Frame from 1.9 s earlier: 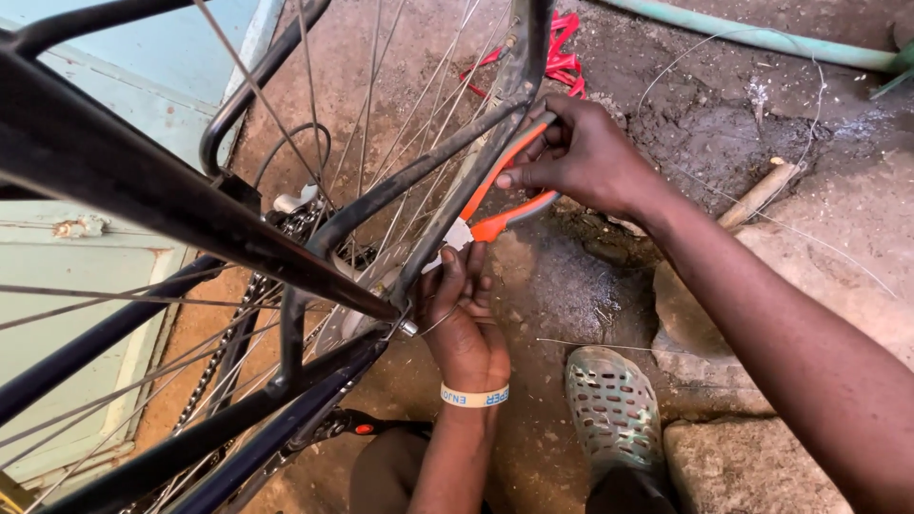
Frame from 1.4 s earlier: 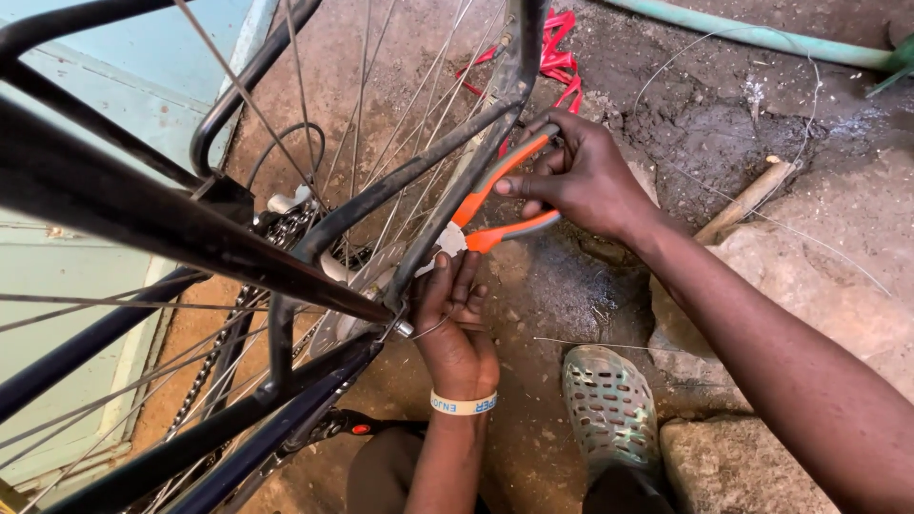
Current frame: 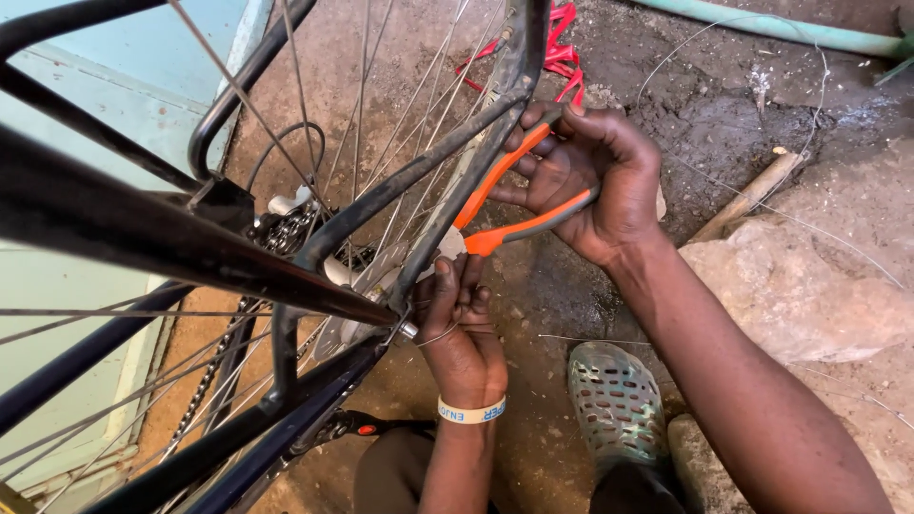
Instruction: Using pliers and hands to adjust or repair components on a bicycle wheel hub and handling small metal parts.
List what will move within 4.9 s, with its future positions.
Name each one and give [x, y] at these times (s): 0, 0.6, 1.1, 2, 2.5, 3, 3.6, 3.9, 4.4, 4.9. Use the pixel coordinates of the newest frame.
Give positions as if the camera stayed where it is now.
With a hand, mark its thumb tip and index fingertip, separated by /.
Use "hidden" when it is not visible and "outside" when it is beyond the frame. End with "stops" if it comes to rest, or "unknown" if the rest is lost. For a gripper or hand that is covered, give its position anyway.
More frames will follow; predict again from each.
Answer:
orange-handled pliers: [488, 221] [493, 223] [500, 230] [510, 231] [585, 294] [575, 324] [566, 324] [565, 330] [566, 334] [559, 334]
left hand: [445, 268]/[445, 271] [451, 267]/[448, 261] [447, 265]/[452, 281] [459, 268]/[458, 275] [407, 319]/[399, 296] [400, 312]/[396, 295] [403, 304]/[403, 291] [395, 340]/[390, 327] [395, 321]/[393, 326] [382, 331]/[386, 330]
right hand: [576, 121]/[536, 121] [578, 125]/[552, 140] [593, 119]/[563, 150] [585, 126]/[578, 161] [651, 231]/[661, 265] [654, 282]/[660, 313] [629, 277]/[630, 319] [615, 285]/[617, 316] [614, 291]/[617, 325] [596, 292]/[602, 323]

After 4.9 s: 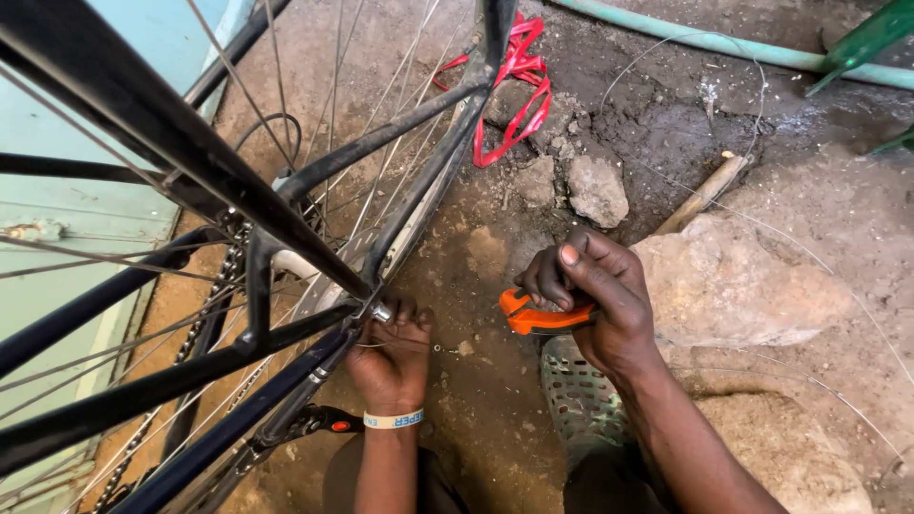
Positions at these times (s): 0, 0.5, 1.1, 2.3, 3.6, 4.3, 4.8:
orange-handled pliers: [536, 311] [542, 311] [528, 323] hidden outside stops
left hand: [364, 310]/[369, 310] [387, 300]/[388, 305] [391, 322]/[387, 332] outside outside outside outside
right hand: [567, 253]/[573, 284] [573, 252]/[577, 285] [550, 265]/[558, 299] outside [432, 395]/[432, 395] outside outside

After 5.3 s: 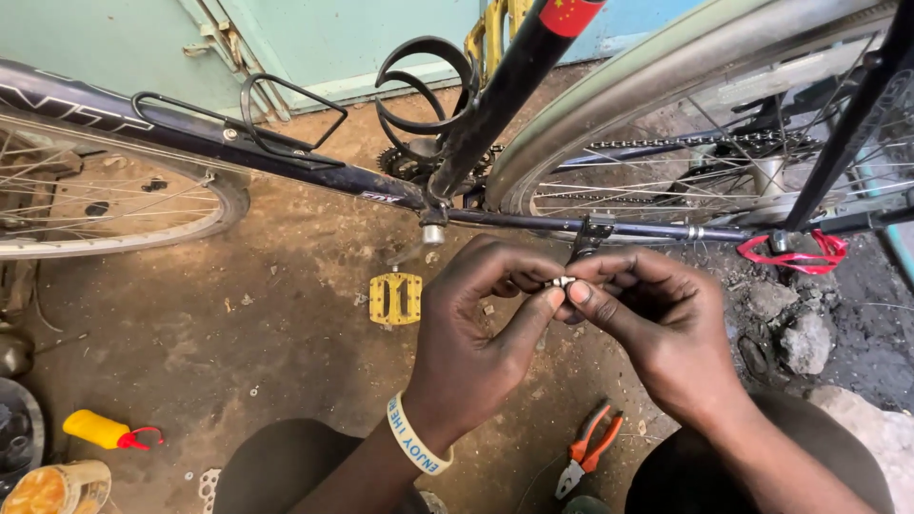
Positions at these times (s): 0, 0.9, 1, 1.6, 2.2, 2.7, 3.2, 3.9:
small silver bolt: [560, 283] [548, 284] [552, 284] [559, 291] [564, 297] [567, 303] [566, 309] [568, 314]
left hand: [563, 288]/[565, 277] [540, 284]/[544, 271] [541, 282]/[546, 271] [557, 293]/[555, 266] [544, 296]/[553, 279] [551, 310]/[553, 293] [553, 307]/[547, 307] [551, 311]/[541, 324]
right hand: [571, 298]/[568, 277] [561, 296]/[564, 282] [564, 299]/[570, 284] [573, 303]/[571, 294] [587, 312]/[576, 301] [589, 319]/[576, 307] [581, 328]/[573, 335] [575, 329]/[590, 310]

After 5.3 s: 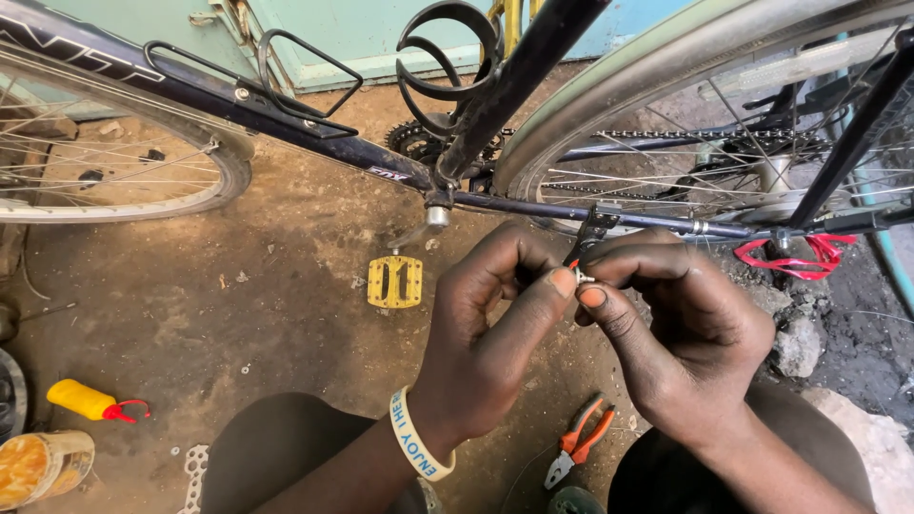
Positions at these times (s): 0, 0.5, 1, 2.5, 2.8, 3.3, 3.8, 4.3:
small silver bolt: [583, 277] [570, 279] [568, 283] hidden hidden hidden [539, 287] [552, 282]
left hand: [566, 278]/[549, 306] [555, 273]/[543, 309] [554, 266]/[545, 314] [565, 246]/[535, 262] [567, 280]/[551, 285] [577, 332]/[566, 341] [529, 293]/[538, 286] [542, 286]/[551, 280]
right hand: [587, 293]/[602, 280] [584, 297]/[586, 281] [580, 306]/[591, 285] [560, 264]/[561, 248] [581, 293]/[564, 263] [634, 320]/[642, 315] [649, 301]/[657, 298] [653, 317]/[656, 309]

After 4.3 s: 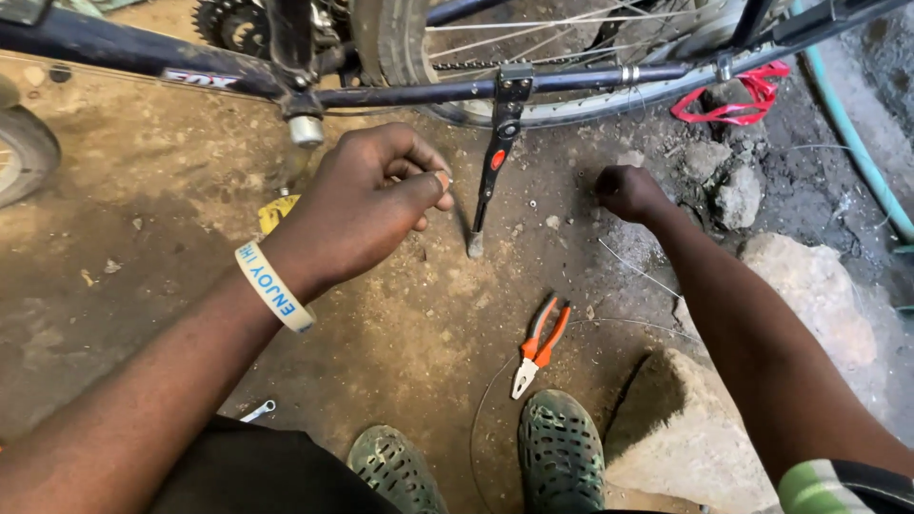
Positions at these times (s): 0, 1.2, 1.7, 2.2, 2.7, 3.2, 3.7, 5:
small silver bolt: [448, 180] [355, 177] [321, 250] [294, 306] [361, 377] [333, 370] [324, 364] hidden
small dark metal washer: hidden hidden hidden hidden [383, 347] [336, 367] [330, 362] hidden
left hand: [433, 188]/[450, 178] [338, 176]/[348, 190] [328, 263]/[343, 273] [276, 306]/[295, 308] [356, 385]/[365, 371] [332, 383]/[333, 363] [322, 376]/[324, 355] [332, 394]/[328, 364]
right hand: [596, 201]/[599, 191] [593, 196]/[572, 174] [587, 183]/[595, 195] unknown

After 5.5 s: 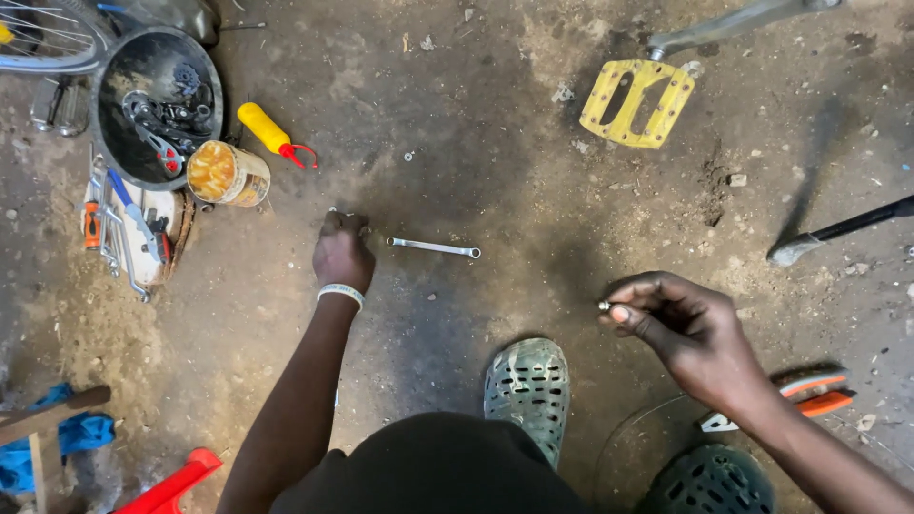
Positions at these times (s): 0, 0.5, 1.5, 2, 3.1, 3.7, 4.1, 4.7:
small silver bolt: [604, 306] [529, 293] hidden hidden hidden outside hidden hidden
left hand: [351, 243]/[365, 221] [373, 235]/[371, 228] [741, 48]/[767, 34] unknown
right hand: [615, 320]/[610, 304] [543, 297]/[539, 286] outside unknown

